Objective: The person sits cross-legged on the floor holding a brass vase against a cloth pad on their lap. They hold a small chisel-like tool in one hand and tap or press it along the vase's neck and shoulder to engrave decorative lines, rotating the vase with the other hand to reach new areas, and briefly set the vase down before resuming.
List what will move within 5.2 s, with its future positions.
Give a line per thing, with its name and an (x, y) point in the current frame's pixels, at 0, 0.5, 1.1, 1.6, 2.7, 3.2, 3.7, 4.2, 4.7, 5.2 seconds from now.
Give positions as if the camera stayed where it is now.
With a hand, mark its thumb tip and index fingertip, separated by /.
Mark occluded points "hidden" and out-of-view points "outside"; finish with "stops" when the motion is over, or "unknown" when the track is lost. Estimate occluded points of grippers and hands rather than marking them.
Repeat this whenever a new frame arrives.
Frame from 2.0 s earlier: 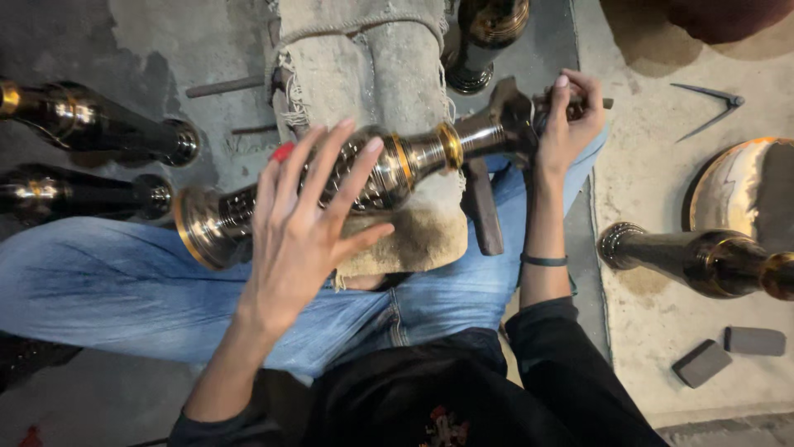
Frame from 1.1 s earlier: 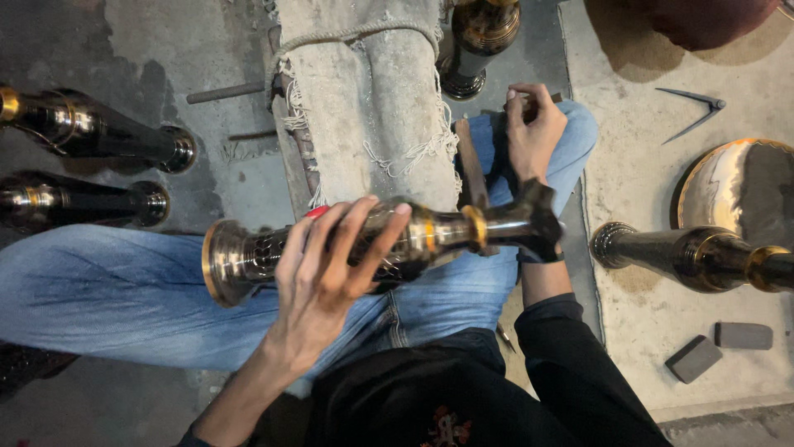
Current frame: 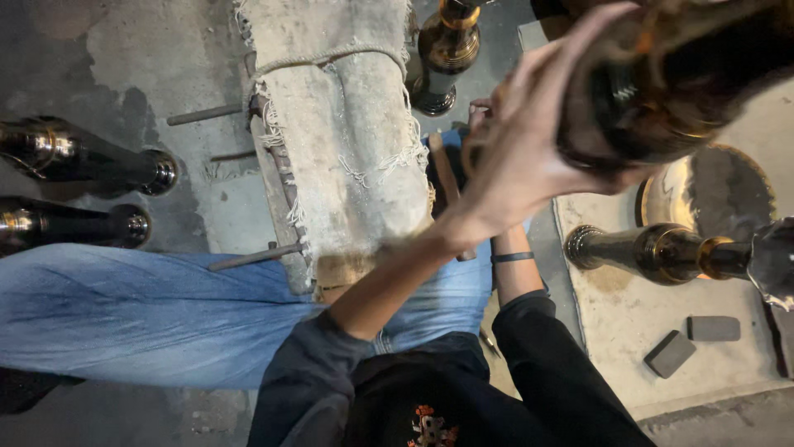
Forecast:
black and gold engraved brass vase: (689, 75) (677, 121) (636, 192) (629, 202) (617, 201) stops
black and gold engraved brass vase: (22, 390) (22, 390) (22, 390) (22, 390) (22, 390) (6, 379) outside outside outside outside
left hand: (642, 200)/(600, 38) (682, 194)/(645, 97) (622, 235)/(621, 151) (600, 250)/(610, 150) unknown
right hand: (467, 93)/(468, 86) (467, 89)/(468, 84) (460, 93)/(460, 87) (456, 96)/(457, 91) (460, 106)/(461, 102) stops

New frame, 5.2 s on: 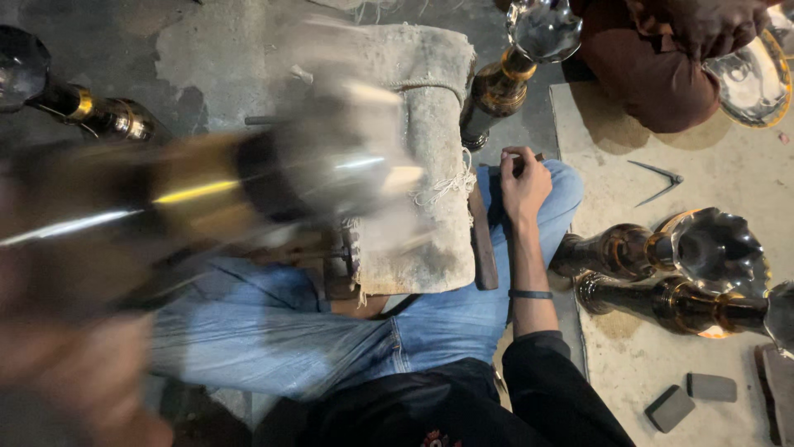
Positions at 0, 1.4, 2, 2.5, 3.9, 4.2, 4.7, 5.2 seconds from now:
black and gold engraved brass vase: (136, 217) (403, 231) (396, 241) (396, 242) (394, 239) (397, 237) (397, 231) (399, 225)
small metal engraving chisel: (521, 159) (508, 225) (486, 223) (497, 225) (497, 227) (499, 230) (497, 233) (499, 238)
left hand: (210, 228)/(102, 187) (398, 250)/(415, 222) (398, 250)/(418, 238) (399, 251)/(419, 241) (387, 245)/(415, 224) (392, 242)/(416, 216) (434, 259)/(417, 199) (425, 263)/(414, 193)
right hand: (505, 150)/(506, 145) (480, 229)/(494, 206) (457, 224)/(462, 209) (450, 227)/(456, 220) (450, 228)/(456, 226) (452, 229)/(458, 224) (452, 233)/(460, 229) (454, 234)/(461, 231)

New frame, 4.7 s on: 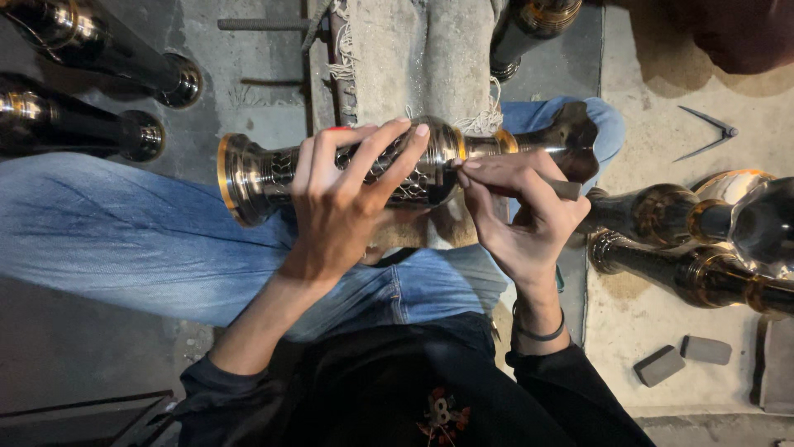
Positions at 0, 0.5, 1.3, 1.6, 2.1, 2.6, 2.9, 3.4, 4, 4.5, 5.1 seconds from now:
black and gold engraved brass vase: (399, 165) (402, 159) (406, 149) (405, 148) (406, 145) (408, 143) (408, 140) (409, 137) stops
small metal engraving chisel: (521, 178) (522, 184) (522, 177) (522, 156) (524, 143) (529, 142) (530, 149) (526, 172) (524, 160) (532, 131) (534, 123)
left hand: (439, 203)/(426, 127) (428, 206)/(424, 118) (437, 207)/(409, 94) (432, 203)/(414, 114) (447, 192)/(418, 109) (448, 194)/(418, 101) (447, 189)/(418, 95) (445, 193)/(411, 92) (438, 190)/(415, 111) (443, 181)/(416, 103) (443, 180)/(417, 104)
right hand: (465, 173)/(476, 169) (468, 174)/(477, 172) (484, 170)/(503, 157) (478, 153)/(492, 141) (477, 138)/(493, 123) (475, 139)/(485, 137) (477, 149)/(486, 144) (476, 169)/(486, 165) (480, 156)/(494, 143) (478, 125)/(489, 115) (477, 120)/(490, 116)

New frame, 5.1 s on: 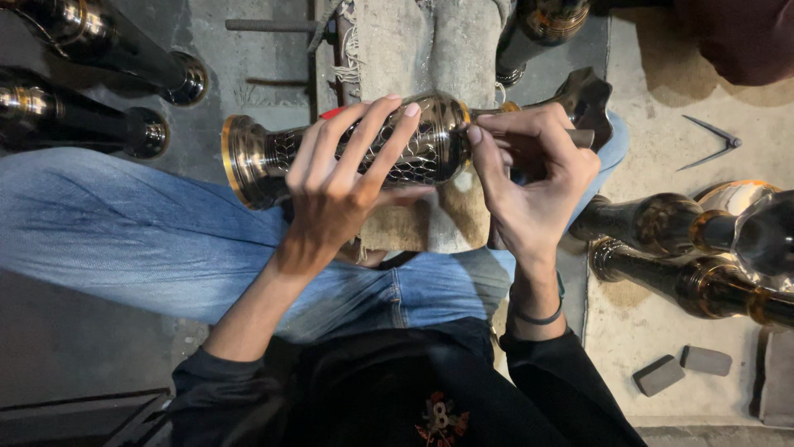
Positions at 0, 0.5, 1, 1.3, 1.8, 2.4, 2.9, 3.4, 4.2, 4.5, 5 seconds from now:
black and gold engraved brass vase: (412, 139) (412, 139) (412, 131) (413, 127) (414, 131) (410, 126) (411, 124) (411, 122) (409, 110) (409, 109) (414, 120)
small metal engraving chisel: (531, 132) (528, 152) (523, 169) (520, 158) (520, 155) (532, 126) (533, 128) (532, 123) (529, 138) (526, 144) (581, 128)
left hand: (440, 185)/(415, 109) (440, 190)/(415, 101) (443, 184)/(409, 87) (438, 181)/(401, 81) (443, 192)/(421, 102) (427, 175)/(422, 90) (426, 175)/(420, 88) (419, 173)/(420, 80) (414, 170)/(411, 59) (416, 169)/(411, 58) (429, 173)/(414, 78)
right hand: (475, 127)/(488, 123) (477, 148)/(486, 149) (473, 165)/(484, 164) (480, 155)/(494, 145) (482, 147)/(495, 140) (480, 120)/(491, 114) (477, 127)/(486, 125) (478, 120)/(485, 119) (473, 133)/(485, 133) (473, 139)/(485, 138) (537, 115)/(546, 104)

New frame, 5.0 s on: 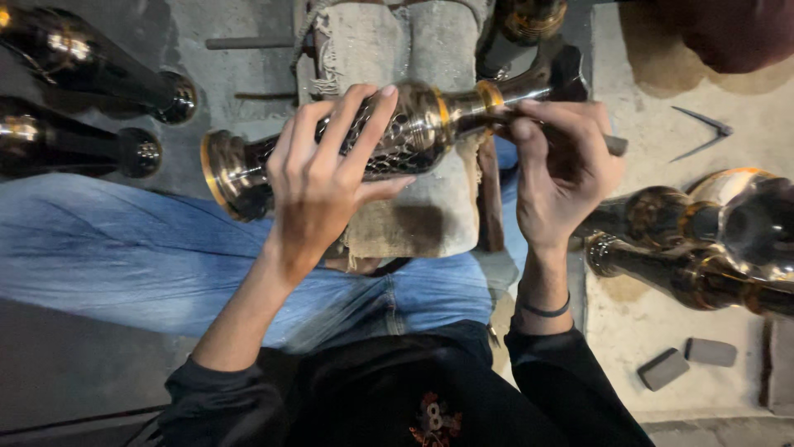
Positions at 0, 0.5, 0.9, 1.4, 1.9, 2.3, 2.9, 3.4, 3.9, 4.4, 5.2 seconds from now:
black and gold engraved brass vase: (395, 130) (384, 150) (385, 149) (387, 152) (384, 147) (383, 146) (381, 143) (382, 142) (379, 134) (380, 136) (384, 151)
small metal engraving chisel: (558, 130) (526, 114) (521, 105) (522, 111) (520, 109) (521, 120) (522, 132) (522, 126) stops
left hand: (414, 181)/(390, 89) (392, 193)/(395, 122) (394, 193)/(394, 121) (389, 197)/(395, 122) (392, 199)/(391, 107) (395, 198)/(388, 101) (396, 198)/(380, 93) (404, 196)/(405, 102) (387, 182)/(397, 108) (393, 192)/(380, 88) (380, 198)/(396, 125)
right hand: (515, 119)/(522, 108) (480, 114)/(489, 101) (475, 110)/(483, 104) (472, 116)/(481, 112) (471, 111)/(478, 107) (472, 118)/(482, 113) (474, 128)/(481, 122) (476, 120)/(484, 115) (475, 113)/(482, 109) (475, 116)/(481, 113) (472, 119)/(480, 114)

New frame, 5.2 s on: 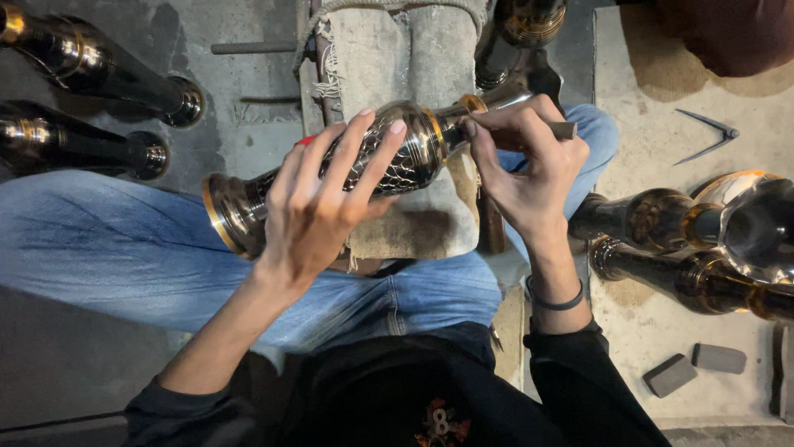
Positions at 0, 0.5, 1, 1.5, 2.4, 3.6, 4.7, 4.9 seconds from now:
small metal engraving chisel: (521, 125) (525, 136) (521, 144) (523, 137) (521, 153) (520, 137) (519, 159) (518, 163)
left hand: (384, 199)/(398, 127) (390, 205)/(393, 110) (390, 204)/(386, 92) (401, 192)/(389, 130) (396, 201)/(377, 100) (391, 200)/(398, 143) (388, 205)/(385, 111) (387, 200)/(384, 110)
right hand: (473, 121)/(481, 116) (477, 129)/(483, 124) (475, 135)/(483, 131) (475, 127)/(487, 125) (482, 141)/(490, 142) (473, 133)/(480, 129) (475, 148)/(482, 146) (474, 150)/(482, 149)

